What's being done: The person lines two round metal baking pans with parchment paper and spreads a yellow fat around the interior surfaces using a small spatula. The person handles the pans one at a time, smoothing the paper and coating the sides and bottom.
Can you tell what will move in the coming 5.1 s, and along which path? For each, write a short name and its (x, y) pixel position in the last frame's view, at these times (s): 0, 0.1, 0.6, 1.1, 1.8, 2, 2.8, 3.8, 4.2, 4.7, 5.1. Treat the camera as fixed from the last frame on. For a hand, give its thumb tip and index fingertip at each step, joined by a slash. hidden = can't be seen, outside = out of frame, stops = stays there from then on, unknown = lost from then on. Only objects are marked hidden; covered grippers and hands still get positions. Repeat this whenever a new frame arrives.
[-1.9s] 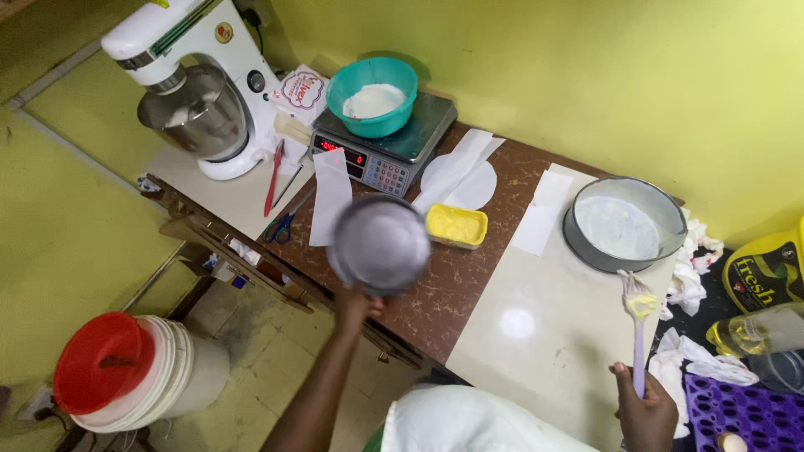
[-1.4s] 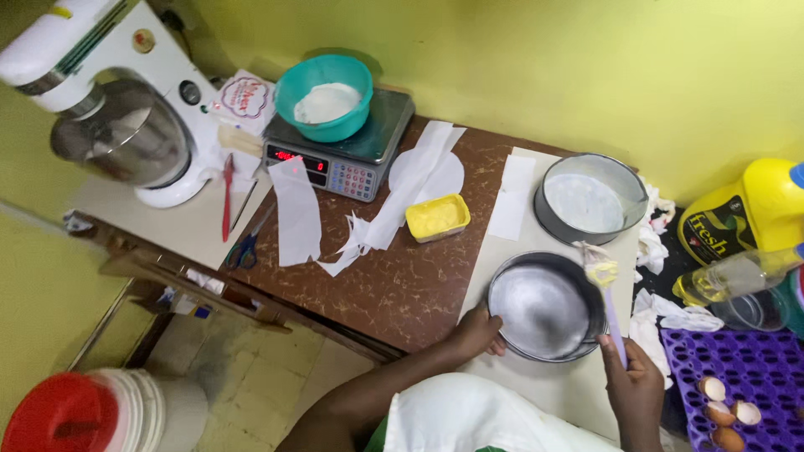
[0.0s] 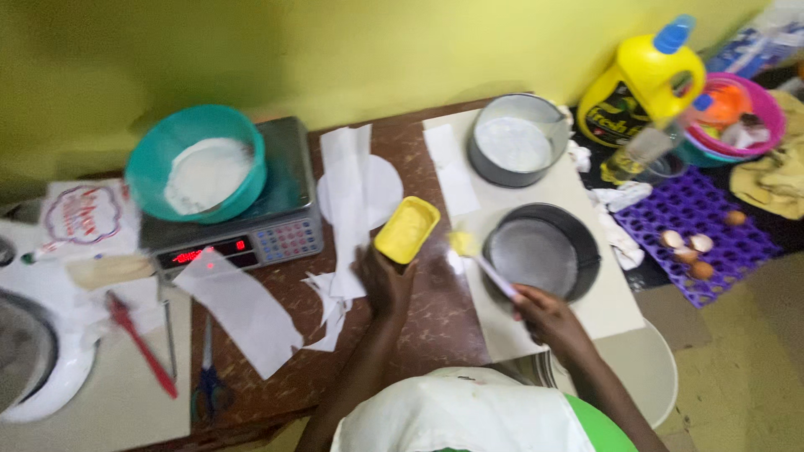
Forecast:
small lilac spatula: (486, 266) (538, 262) (554, 261) (493, 256) (563, 257) (527, 285) (501, 272) (546, 236) (518, 256) (490, 245) (503, 277)
left hand: (418, 263)/(372, 241) (424, 270)/(368, 250) (500, 277)/(485, 252) (420, 265)/(355, 242) (496, 260)/(483, 235) (488, 254)/(489, 225) (484, 269)/(477, 232) (480, 265)/(483, 233) (483, 268)/(481, 235) (482, 269)/(473, 239) (480, 252)/(475, 233)
right hand: (516, 298)/(509, 288) (566, 303)/(566, 283) (584, 295)/(573, 286) (531, 280)/(520, 266) (581, 283)/(577, 278) (552, 299)/(557, 303) (514, 293)/(520, 295) (560, 263)/(560, 273) (534, 283)/(535, 288) (513, 270)/(510, 273) (521, 286)/(523, 293)

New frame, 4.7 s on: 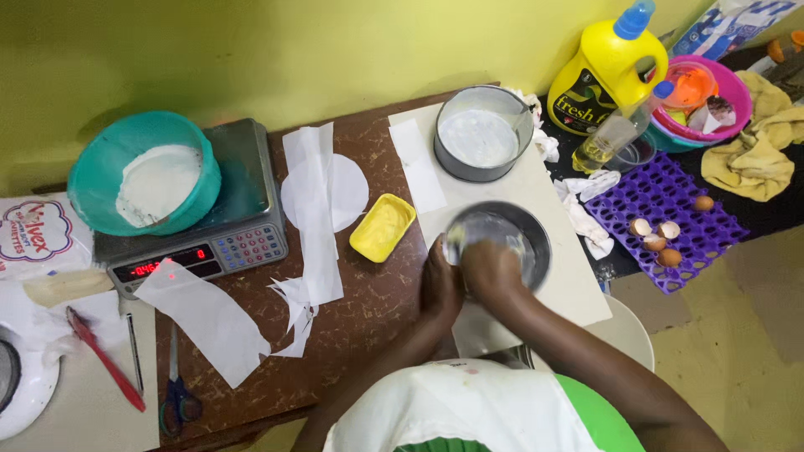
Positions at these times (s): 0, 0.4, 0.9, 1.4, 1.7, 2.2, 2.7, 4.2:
small lilac spatula: (457, 241) (470, 274) (470, 239) (508, 230) (469, 264) (481, 260) (476, 236) (486, 273)
left hand: (449, 266)/(440, 236) (447, 249)/(442, 230) (453, 270)/(446, 252) (435, 256)/(433, 236) (428, 252)/(427, 237) (449, 271)/(447, 261) (440, 257)/(437, 237) (443, 271)/(437, 265)
right hand: (480, 266)/(478, 269) (488, 282)/(490, 289) (491, 257)/(488, 259) (524, 256)/(522, 266) (495, 278)/(485, 277) (516, 281)/(498, 265) (496, 269)/(492, 266) (515, 287)/(514, 285)

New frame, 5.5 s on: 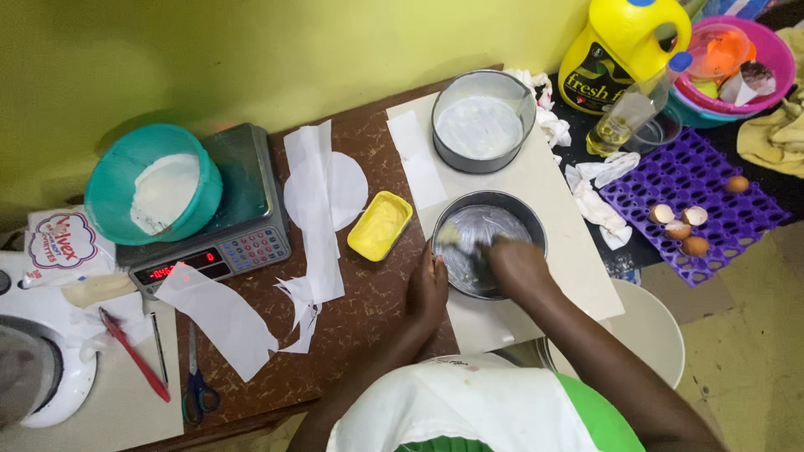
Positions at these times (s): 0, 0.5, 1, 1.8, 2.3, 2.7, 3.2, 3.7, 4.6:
dark round metal baking pan: (489, 245) (489, 249) (485, 255) (497, 257) stops
small lilac spatula: (464, 242) (464, 257) (505, 285) (503, 290) (398, 227) (407, 221) stops
round parchment paper piece: (325, 191) (325, 191) (325, 191) (325, 191) (328, 191) (327, 191) (298, 149) (496, 265) (490, 256)
left hand: (437, 259)/(429, 237) (434, 257)/(431, 237) (433, 273)/(428, 247) (443, 272)/(438, 249) (354, 213)/(351, 201) (358, 217)/(348, 200) (282, 171)/(278, 163) (518, 325)/(511, 301) (485, 294)/(489, 281)
right hand: (492, 252)/(491, 250) (495, 274)/(490, 266) (543, 288)/(546, 292) (527, 292)/(519, 290) (420, 233)/(418, 233) (442, 271)/(436, 254) (505, 308)/(498, 294) (530, 257)/(526, 251) (517, 242)/(516, 230)

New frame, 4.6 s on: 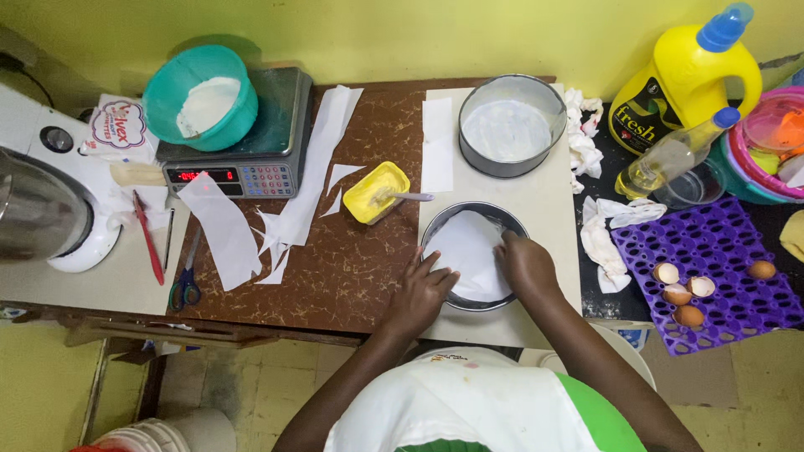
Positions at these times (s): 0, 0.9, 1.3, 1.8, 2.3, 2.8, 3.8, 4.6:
dark round metal baking pan: (475, 256) (475, 256) (475, 256) (475, 256) (475, 256) (475, 256) (489, 265) (478, 266)
round parchment paper piece: (470, 255) (472, 250) (474, 249) (475, 248) (476, 255) (480, 262) (480, 268) (470, 266)
left hand: (449, 286)/(458, 276) (479, 288)/(463, 263) (470, 280)/(471, 251) (472, 278)/(475, 245) (480, 278)/(474, 237) (457, 287)/(420, 250) (435, 258)/(429, 244) (420, 257)/(419, 241)
right hand: (498, 249)/(503, 239) (478, 277)/(485, 248) (481, 268)/(483, 245) (485, 261)/(486, 243) (480, 253)/(476, 230) (489, 254)/(486, 237) (485, 247)/(481, 234) (468, 250)/(461, 235)

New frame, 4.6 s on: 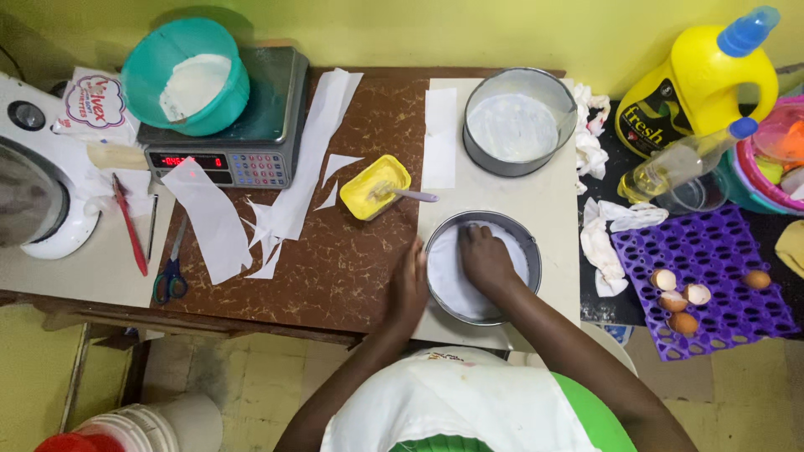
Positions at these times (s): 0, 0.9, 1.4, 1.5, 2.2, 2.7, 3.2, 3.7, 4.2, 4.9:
dark round metal baking pan: (482, 267) (475, 266) (475, 266) (475, 266) (483, 265) (484, 262) (488, 245) (491, 253) stops
small lilac spatula: (404, 193) (407, 162) (391, 205) (402, 211) (497, 259) (492, 235) (462, 273) (458, 253) (509, 254) (457, 272)
left hand: (422, 256)/(420, 238) (382, 230)/(329, 212) (388, 218)/(350, 194) (385, 223)/(350, 196) (432, 275)/(427, 247) (435, 276)/(430, 243) (438, 237)/(435, 222) (439, 256)/(436, 234) stops
right hand: (470, 247)/(463, 232) (405, 181)/(391, 162) (420, 207)/(419, 204) (441, 215)/(436, 210) (529, 289)/(531, 294) (509, 246)/(513, 253) (486, 294)/(486, 300) (485, 267)/(483, 271) (522, 270)/(525, 285) (482, 291)/(484, 300)

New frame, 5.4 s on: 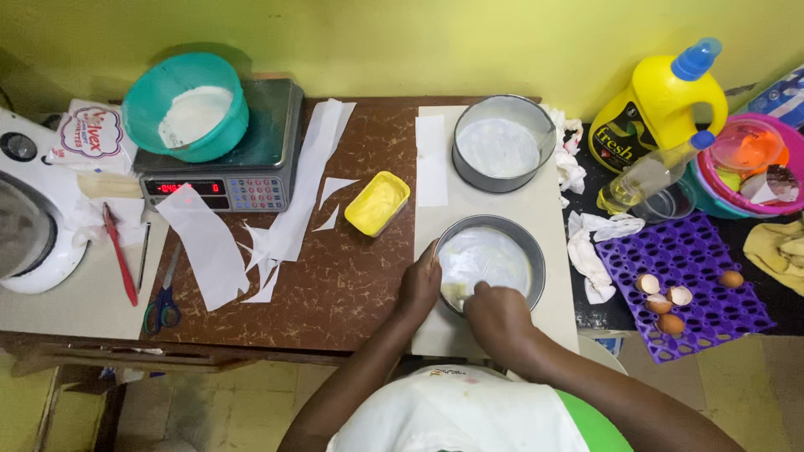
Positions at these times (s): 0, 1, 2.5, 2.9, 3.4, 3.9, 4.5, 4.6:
small lilac spatula: (461, 295) (466, 282) (466, 299) (464, 266) (401, 202) (411, 181) stops
yellow margarine tub: (377, 203) (377, 203) (377, 203) (377, 203) (374, 204) (383, 179) stops
long parchment paper strip: (304, 181) (304, 181) (304, 181) (304, 181) (304, 181) (305, 169) (351, 228) (366, 260)
left hand: (436, 262)/(438, 242) (435, 275)/(438, 279) (426, 275)/(422, 256) (427, 272)/(425, 250) (362, 228)/(340, 220) (313, 210)/(303, 205) (357, 264)/(359, 265) (384, 280)/(387, 281)
right hand: (479, 309)/(484, 314) (492, 300)/(490, 297) (496, 305)/(499, 309) (492, 271)/(488, 270) (430, 207)/(427, 202) (428, 202)/(427, 191) (396, 269)/(401, 251) (402, 277)/(401, 268)

